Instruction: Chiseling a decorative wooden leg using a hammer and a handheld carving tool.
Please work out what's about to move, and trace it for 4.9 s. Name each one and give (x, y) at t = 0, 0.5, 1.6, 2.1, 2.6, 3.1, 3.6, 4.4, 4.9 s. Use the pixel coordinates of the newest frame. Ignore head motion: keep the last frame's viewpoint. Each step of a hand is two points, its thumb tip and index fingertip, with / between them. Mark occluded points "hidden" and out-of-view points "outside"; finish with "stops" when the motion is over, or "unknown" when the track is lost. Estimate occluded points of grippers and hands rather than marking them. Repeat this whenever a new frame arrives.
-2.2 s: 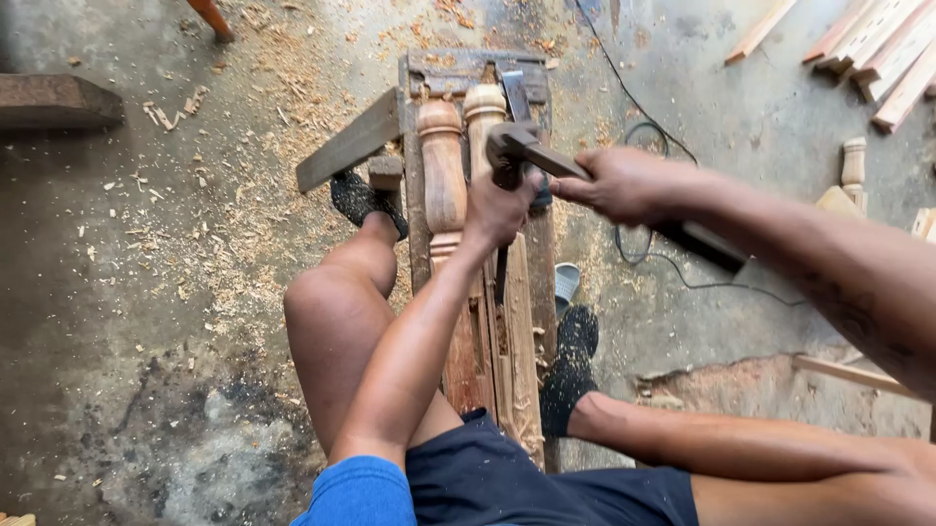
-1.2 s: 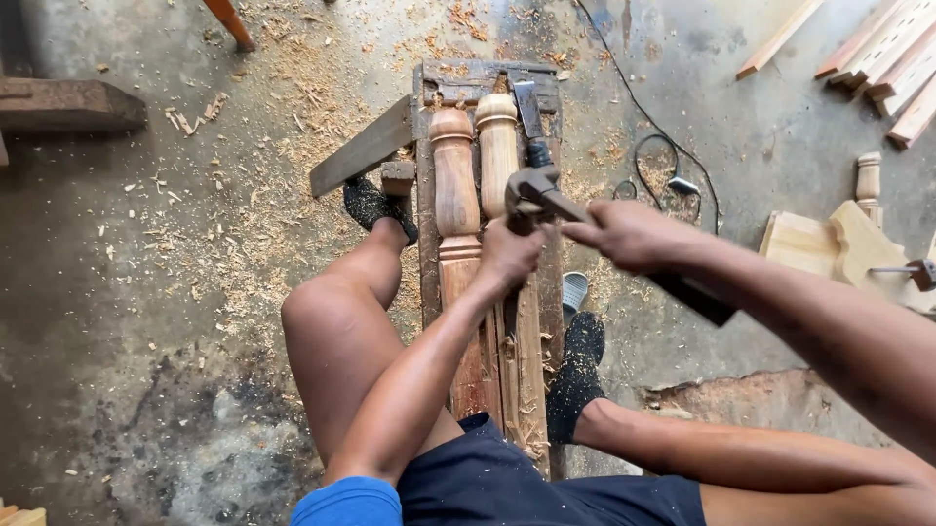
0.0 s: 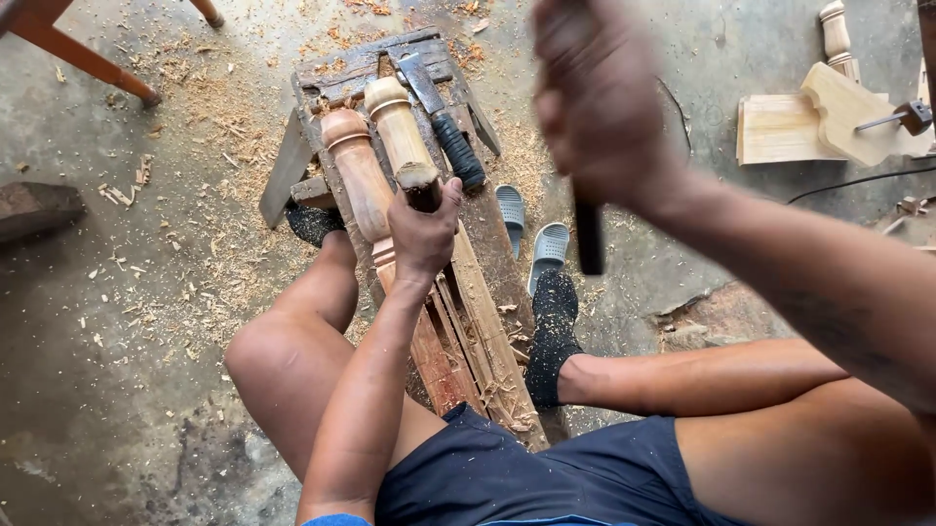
claw hammer with dark wooden handle: (579, 102) (516, 89) (533, 215) (541, 224) (607, 208) (567, 232) (537, 232) (515, 140) (526, 215)
narrow chisel with wooden handle: (427, 226) (429, 224) (440, 250) (447, 259) (422, 284) (429, 272) (436, 262) (443, 243) (439, 247)
left hand: (457, 183)/(447, 201) (449, 178)/(441, 194) (453, 201)/(449, 211) (460, 213)/(453, 213) (455, 233)/(450, 246) (452, 219)/(443, 223) (447, 201)/(435, 204) (458, 198)/(449, 203) (453, 201)/(447, 207)
right hand: (537, 52)/(529, 75) (465, 6)/(469, 44) (475, 201)/(495, 198) (481, 222)/(522, 229) (552, 184)/(590, 214) (506, 220)/(553, 244) (475, 232)/(519, 230) (494, 127)/(505, 132) (481, 213)/(520, 230)

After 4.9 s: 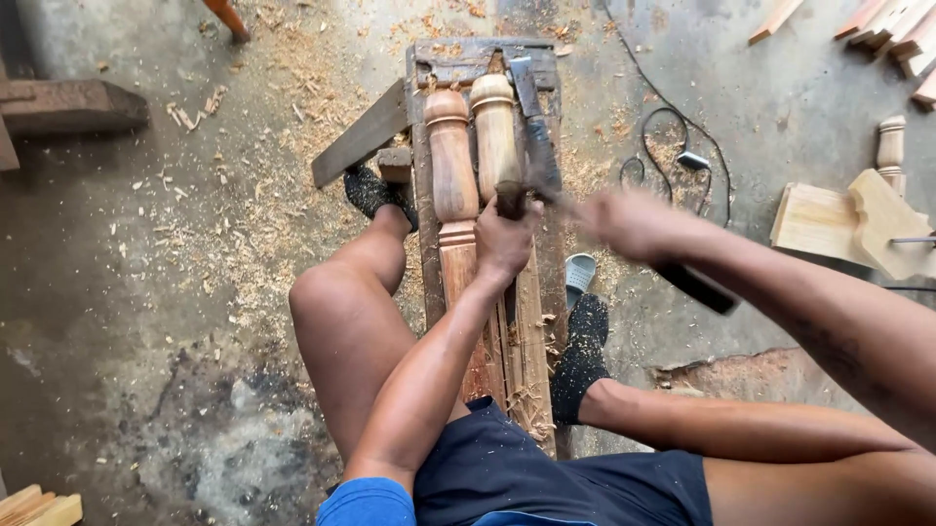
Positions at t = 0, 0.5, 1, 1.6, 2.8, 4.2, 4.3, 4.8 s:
claw hammer with dark wooden handle: (614, 231) (785, 408) (737, 453) (734, 445) (748, 438) (860, 430) (641, 360) (675, 460)
narrow chisel with wooden handle: (510, 245) (569, 323) (474, 204) (550, 316) (546, 310) (545, 310) (550, 310) (540, 255)
left hand: (537, 206)/(528, 210) (638, 372)/(612, 327) (498, 194)/(484, 179) (603, 292)/(579, 297) (595, 283)/(570, 280) (592, 283)/(568, 288) (599, 297)/(578, 297) (578, 217)/(563, 237)
right hand: (573, 219)/(603, 244) (779, 379)/(755, 403) (718, 416)/(697, 422) (719, 420)/(687, 412) (742, 424)/(711, 421) (780, 433)/(761, 386) (613, 349)/(636, 345) (671, 435)/(641, 435)

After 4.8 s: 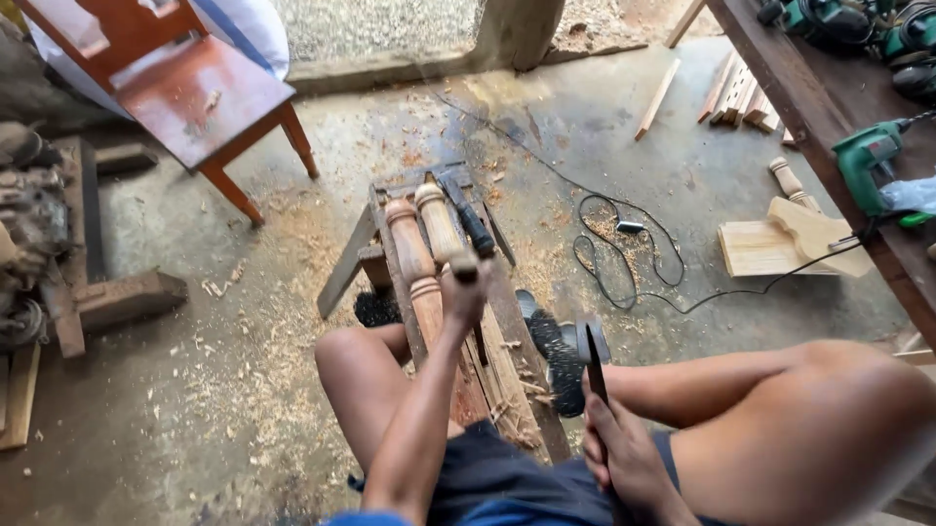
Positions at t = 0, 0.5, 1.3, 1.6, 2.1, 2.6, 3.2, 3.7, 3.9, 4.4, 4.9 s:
claw hammer with dark wooden handle: (607, 424) (613, 429) (618, 407) (620, 397) (620, 380) (612, 399) (623, 377) (608, 428) (603, 452) (605, 433) (597, 406)
narrow chisel with wooden handle: (471, 302) (428, 281) (490, 397) (499, 399) (497, 404) (503, 405) (501, 399) (499, 385) (497, 385) (499, 378) (492, 382)
left hand: (489, 266)/(483, 284) (457, 262)/(443, 259) (522, 431)/(512, 415) (526, 450)/(527, 431) (520, 447)/(523, 421) (524, 449)/(532, 427) (519, 445)/(529, 421) (518, 424)/(520, 402) (511, 415)/(516, 395) (510, 414)/(513, 396) (509, 401)/(515, 385)
right hand: (594, 401)/(576, 414) (613, 418)/(599, 444) (607, 386)/(599, 412) (607, 384)/(604, 410) (606, 402)/(604, 378) (604, 420)/(605, 391) (609, 400)/(614, 386) (590, 431)/(586, 414) (590, 467)/(584, 443) (577, 452)/(593, 438) (580, 417)/(578, 403)

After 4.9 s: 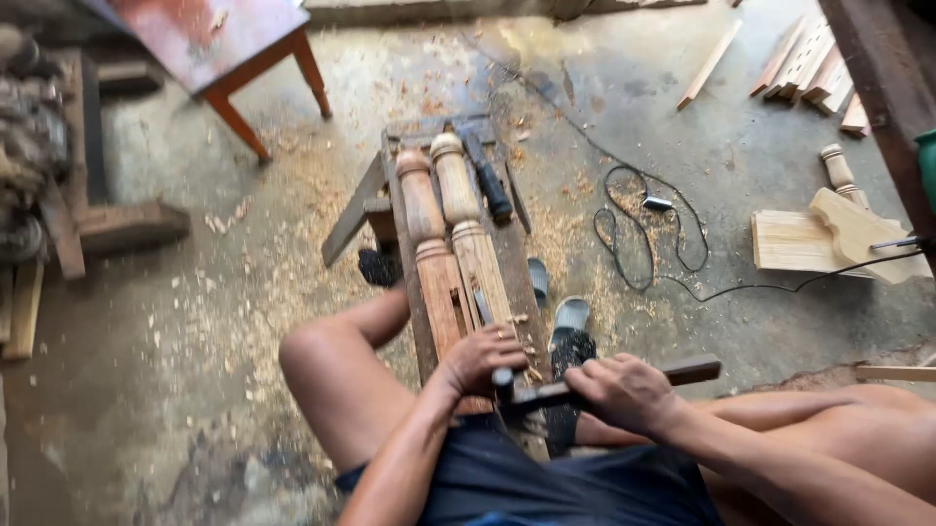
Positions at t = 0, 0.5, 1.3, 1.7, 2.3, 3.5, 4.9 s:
claw hammer with dark wooden handle: (603, 386) (649, 370) (667, 322) (657, 314) (647, 304) (591, 306) (646, 345)
narrow chisel with wooden handle: (496, 351) (506, 319) (495, 321) (483, 308) (479, 290) (463, 260) (435, 227)
left hand: (511, 372)/(519, 357) (541, 319)/(533, 322) (542, 336)/(521, 338) (528, 327)/(509, 329) (517, 286)/(506, 288) (496, 251)/(482, 253) (453, 204)/(450, 215)
right hand: (584, 395)/(583, 381) (616, 371)/(637, 370) (645, 327)/(648, 332) (644, 305)/(642, 312) (646, 301)/(636, 307) (583, 318)/(589, 313) (660, 325)/(626, 347)

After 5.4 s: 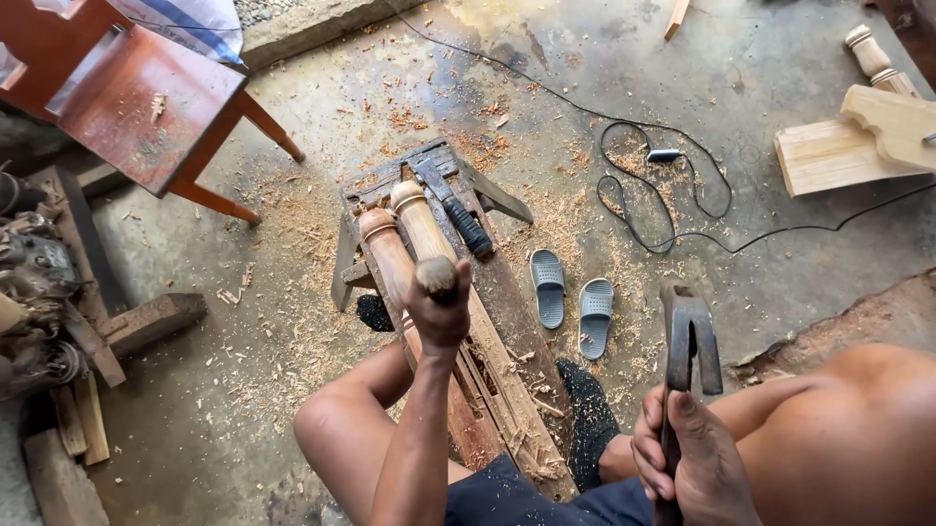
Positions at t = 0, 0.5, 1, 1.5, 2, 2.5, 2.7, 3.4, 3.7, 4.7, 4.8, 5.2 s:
claw hammer with dark wooden handle: (676, 409) (667, 414) (667, 438) (651, 448) (639, 435) (656, 437) (649, 442) (680, 470) (672, 456) (443, 212) (452, 241) (443, 216)
narrow chisel with wooden handle: (443, 302) (440, 296) (425, 263) (424, 276) (428, 270) (441, 276) (428, 299) (460, 350) (413, 308) (420, 289) stops
left hand: (464, 265)/(454, 268) (464, 263)/(458, 268) (431, 232)/(432, 244) (434, 240)/(435, 250) (440, 242)/(447, 268) (445, 250)/(405, 243) (425, 282)/(407, 265) (467, 326)/(457, 313) (410, 268)/(406, 267) (434, 253)/(439, 264) stops
right hand: (691, 399)/(654, 420) (683, 382)/(646, 414) (681, 388)/(647, 424) (662, 407)/(629, 450) (652, 401)/(618, 444) (650, 395)/(622, 438) (656, 395)/(628, 439) (692, 402)/(662, 445) (678, 383)/(656, 422) (421, 219)/(447, 233) (412, 252)/(444, 254) (394, 206)/(432, 220)

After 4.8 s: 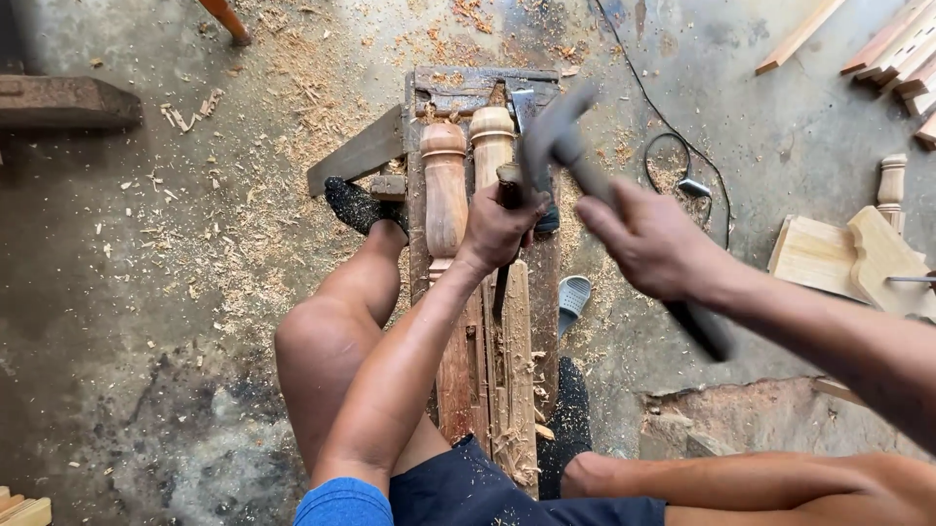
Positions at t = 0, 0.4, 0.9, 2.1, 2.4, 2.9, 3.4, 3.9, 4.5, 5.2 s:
claw hammer with dark wooden handle: (626, 219) (611, 176) (630, 234) (624, 209) (642, 128) (719, 256) (920, 355) outside outside (927, 472)
narrow chisel with wooden handle: (506, 234) (507, 232) (509, 246) (500, 242) (505, 247) (496, 279) (587, 327) hidden hidden hidden
wide chisel with black ribbed handle: (538, 183) (538, 183) (538, 183) (538, 183) (538, 183) (538, 183) (538, 183) (538, 183) (557, 184) (492, 297)
left hand: (546, 201)/(538, 208) (541, 198)/(533, 208) (540, 206)/(533, 212) (526, 212)/(522, 216) (530, 211)/(523, 220) (528, 257)/(526, 266) (604, 390)/(625, 379) (582, 338)/(592, 325) (590, 209)/(585, 172) (540, 303)/(523, 287)
right hand: (577, 210)/(593, 223) (569, 137)/(581, 168) (564, 209)/(593, 226) (557, 167)/(574, 175) (606, 80)/(612, 118) (658, 218)/(693, 256) (889, 504)/(863, 501) outside/(898, 387) outside outside/(863, 410)

